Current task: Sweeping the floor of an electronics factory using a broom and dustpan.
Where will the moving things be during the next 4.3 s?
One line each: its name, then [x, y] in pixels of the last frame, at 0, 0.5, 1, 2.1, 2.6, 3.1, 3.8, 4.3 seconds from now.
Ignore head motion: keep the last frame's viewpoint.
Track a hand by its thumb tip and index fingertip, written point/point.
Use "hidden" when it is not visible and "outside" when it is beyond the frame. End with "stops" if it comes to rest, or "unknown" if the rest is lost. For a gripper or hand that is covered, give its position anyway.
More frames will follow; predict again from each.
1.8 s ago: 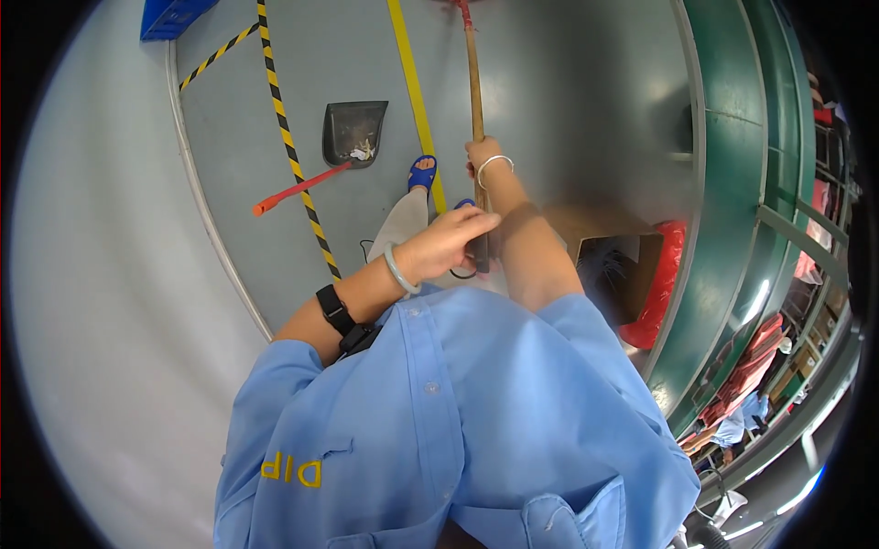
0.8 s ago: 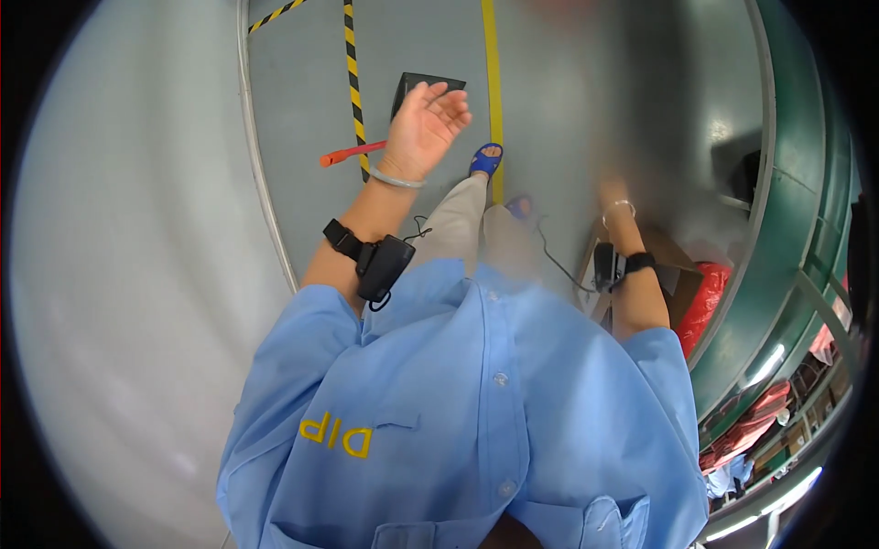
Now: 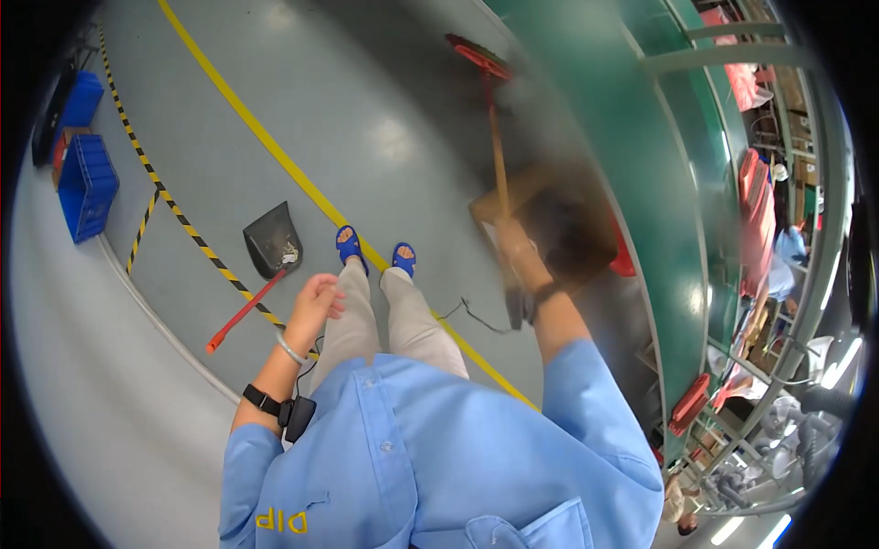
red broom with wooden handle: [497, 148] [399, 165] [368, 179] outside [233, 12] outside outside outside
left hand: [333, 291]/[336, 284] [332, 295]/[327, 257] [222, 178]/[222, 167] unknown
right hand: [495, 226]/[495, 235] [351, 192]/[341, 203] [395, 191]/[410, 160] [218, 45]/[217, 40] [263, 38]/[261, 35] outside [215, 32]/[215, 32] [190, 15]/[189, 10]

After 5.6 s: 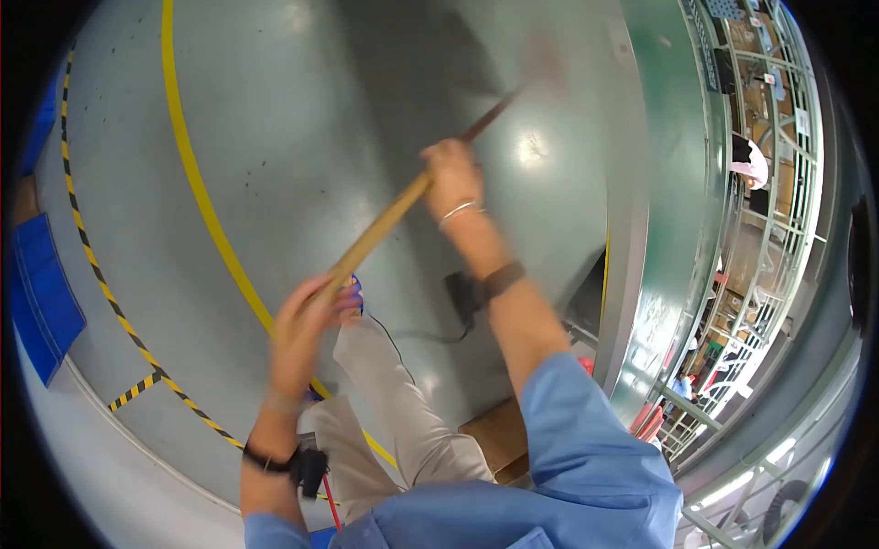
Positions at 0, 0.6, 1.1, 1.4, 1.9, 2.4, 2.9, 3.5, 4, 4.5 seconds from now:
red broom with wooden handle: [429, 178] [360, 192] [292, 334] [470, 277] [294, 28] outside [396, 17] [246, 211] [384, 354] [446, 449]
left hand: [317, 302]/[323, 281] [186, 453]/[191, 431] [142, 521]/[147, 505] [359, 368]/[376, 352] [49, 238]/[67, 228] [214, 54]/[237, 55] [308, 175]/[317, 158] [260, 505]/[257, 464] [187, 490]/[179, 471] [314, 533]/[318, 525]
right hand: [426, 175]/[424, 160] [305, 249]/[299, 240] [261, 346]/[258, 339] [438, 275]/[446, 264] [244, 106]/[241, 93] [383, 1]/[381, 1] [353, 83]/[370, 84] [260, 361]/[274, 343] [433, 483]/[434, 477] [486, 517]/[489, 516]

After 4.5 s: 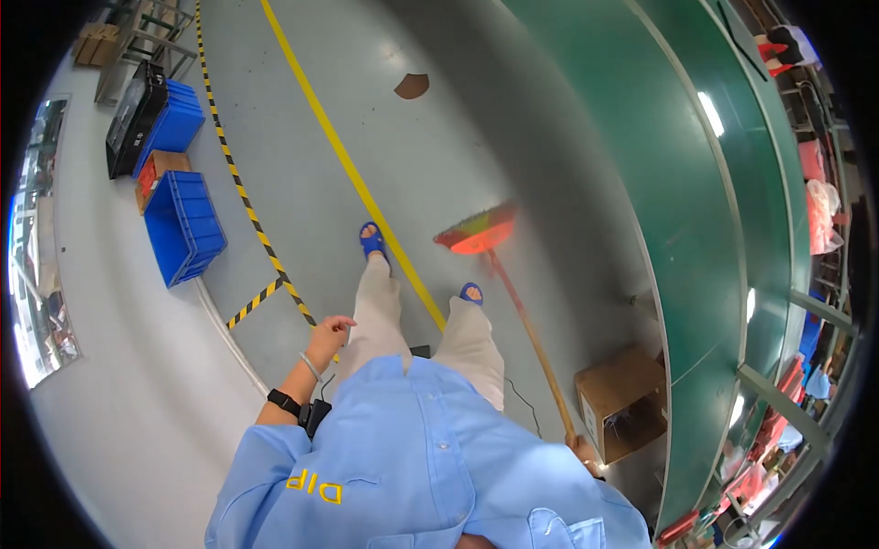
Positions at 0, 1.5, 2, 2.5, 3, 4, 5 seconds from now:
red broom with wooden handle: [527, 323] [515, 336] [507, 308] [416, 178] [467, 183] [453, 101] [365, 232]
black dustpan with red handle: [402, 356] [402, 356] [402, 356] [402, 356] [402, 356] [402, 356] [415, 373]
left hand: [344, 333]/[352, 324] [309, 269]/[305, 253] [304, 277]/[305, 266] [331, 305]/[336, 295] [301, 278]/[308, 270] [380, 325]/[382, 321] [435, 451]/[437, 451]
right hand: [569, 432]/[575, 437] [597, 436]/[607, 440] [583, 422]/[592, 427] [471, 249]/[485, 255] [541, 311]/[550, 326] [531, 149]/[541, 161] [467, 208]/[484, 203]

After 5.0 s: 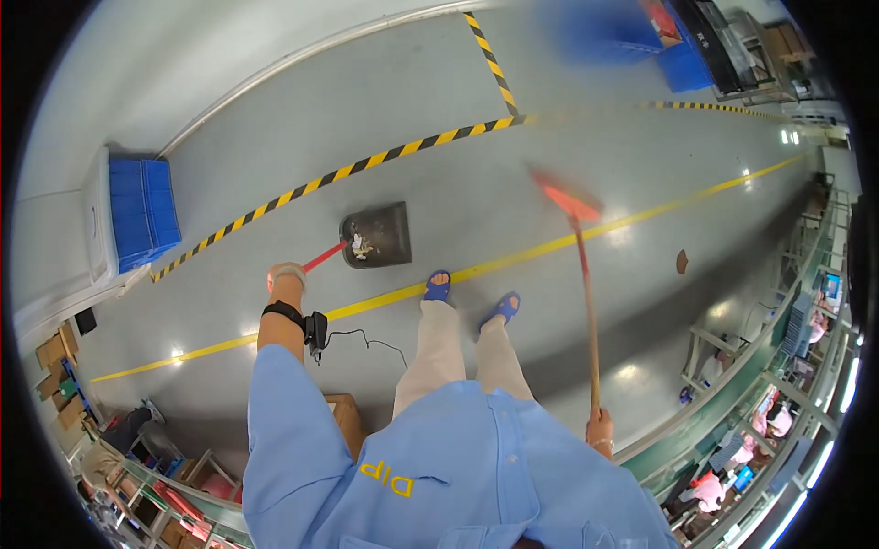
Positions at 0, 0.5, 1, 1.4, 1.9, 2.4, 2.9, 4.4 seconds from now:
red broom with wooden handle: [589, 295] [444, 181] [586, 186] [699, 248] [628, 125] [666, 123] [688, 139] [735, 184]
black dustpan with red handle: [368, 239] [373, 259] [439, 236] [517, 146] [538, 89] [554, 78] [613, 60] [665, 69]
left hand: [297, 286]/[292, 283] [318, 395]/[315, 397] [424, 367]/[428, 370] [486, 262]/[494, 265] [519, 180]/[525, 185] [545, 136]/[548, 140] [613, 108]/[615, 112] [674, 91]/[673, 96]
right hand: [595, 404]/[590, 412] [498, 213]/[508, 214] [643, 239]/[646, 244] [732, 317]/[732, 327] [662, 162]/[661, 168] [707, 167]/[708, 177] [727, 179]/[728, 190] [766, 229]/[765, 243]

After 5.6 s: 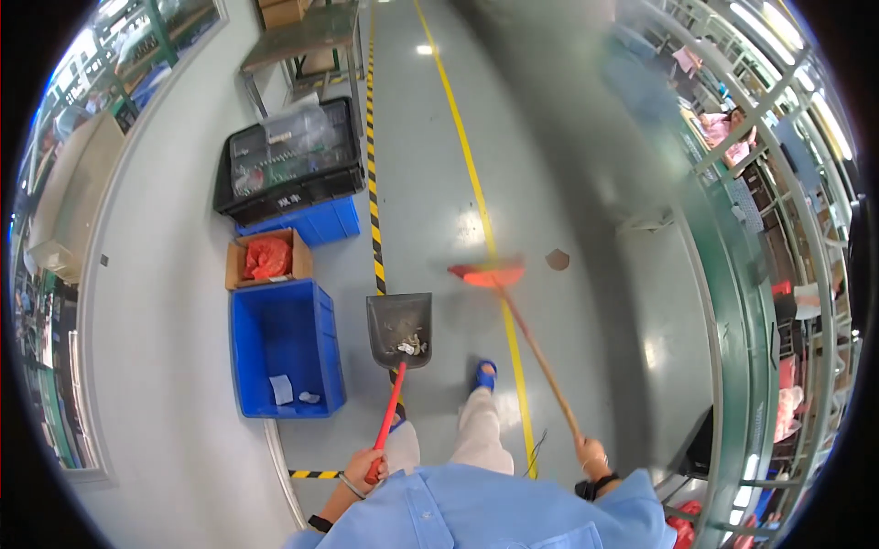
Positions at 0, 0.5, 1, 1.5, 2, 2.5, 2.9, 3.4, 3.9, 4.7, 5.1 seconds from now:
red broom with wooden handle: [533, 346] [487, 509] [468, 476] [479, 283] [515, 452] [523, 494] [526, 407] [556, 268] [612, 382] [604, 286] [634, 332]
black dustpan with red handle: [401, 340] [412, 382] [413, 363] [402, 320] [411, 337] [449, 361] [454, 326] [477, 284] [509, 295] [517, 271] [553, 257]
left hand: [381, 451]/[382, 458] [364, 484]/[366, 487] [346, 465]/[350, 466] [327, 429]/[328, 432] [357, 427]/[357, 434] [392, 445]/[394, 447] [407, 410]/[409, 414] [445, 384]/[446, 388] [504, 383]/[504, 387] [515, 346]/[515, 348] [559, 327]/[558, 330]
right hand: [579, 433]/[582, 444] outside outside [484, 337]/[483, 348] outside outside [547, 498]/[545, 509] [583, 341]/[581, 352] [651, 455]/[650, 466] [641, 364]/[640, 367] [666, 401]/[666, 414]

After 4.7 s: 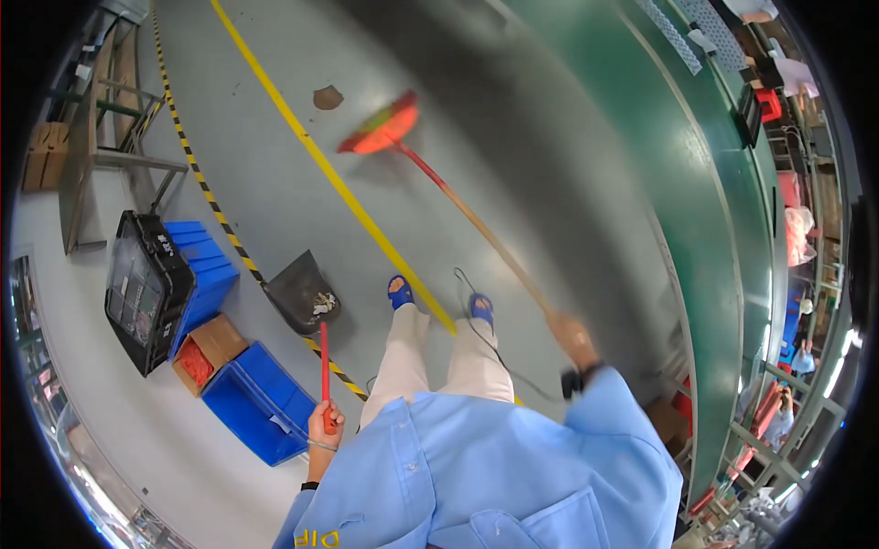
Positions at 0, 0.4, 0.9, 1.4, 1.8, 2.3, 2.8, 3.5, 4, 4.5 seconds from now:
red broom with wooden handle: [471, 217] [553, 251] [471, 127] [448, 229] [320, 118] [410, 172] [425, 145] [318, 67] [310, 44] [358, 66]
black dustpan with red handle: [309, 299] [326, 272] [328, 262] [287, 264] [289, 268] [272, 251] [245, 202] [233, 180] [230, 194] [237, 200]
left hand: [325, 401]/[329, 401] [351, 380]/[355, 380] [371, 382]/[376, 379] [317, 360]/[320, 362] [300, 366]/[303, 368] [273, 331]/[276, 333] [232, 256]/[234, 258] [198, 222]/[201, 223] [173, 223]/[189, 219] [177, 258]/[186, 255]
right hand: [549, 325]/[554, 322] [606, 358]/[611, 367] [521, 184]/[529, 192] [549, 326]/[563, 334] [362, 160]/[379, 168] [498, 267]/[513, 279] [519, 219]/[536, 236] [338, 113]/[353, 121] [289, 98]/[290, 108] [331, 74]/[328, 79]

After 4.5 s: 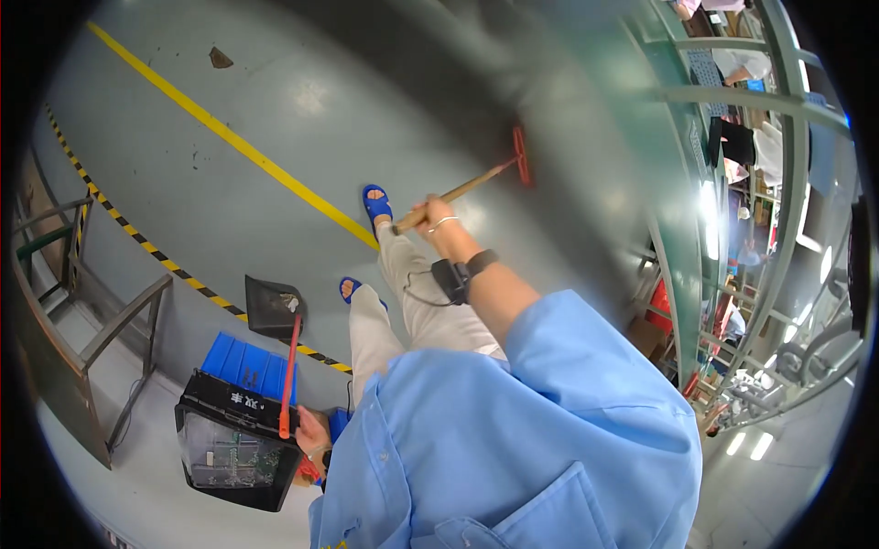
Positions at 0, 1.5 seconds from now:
red broom with wooden handle: [467, 187] [391, 87]
left hand: [299, 415]/[296, 403] [253, 83]/[253, 77]
right hand: [431, 192]/[426, 197] [351, 133]/[350, 129]

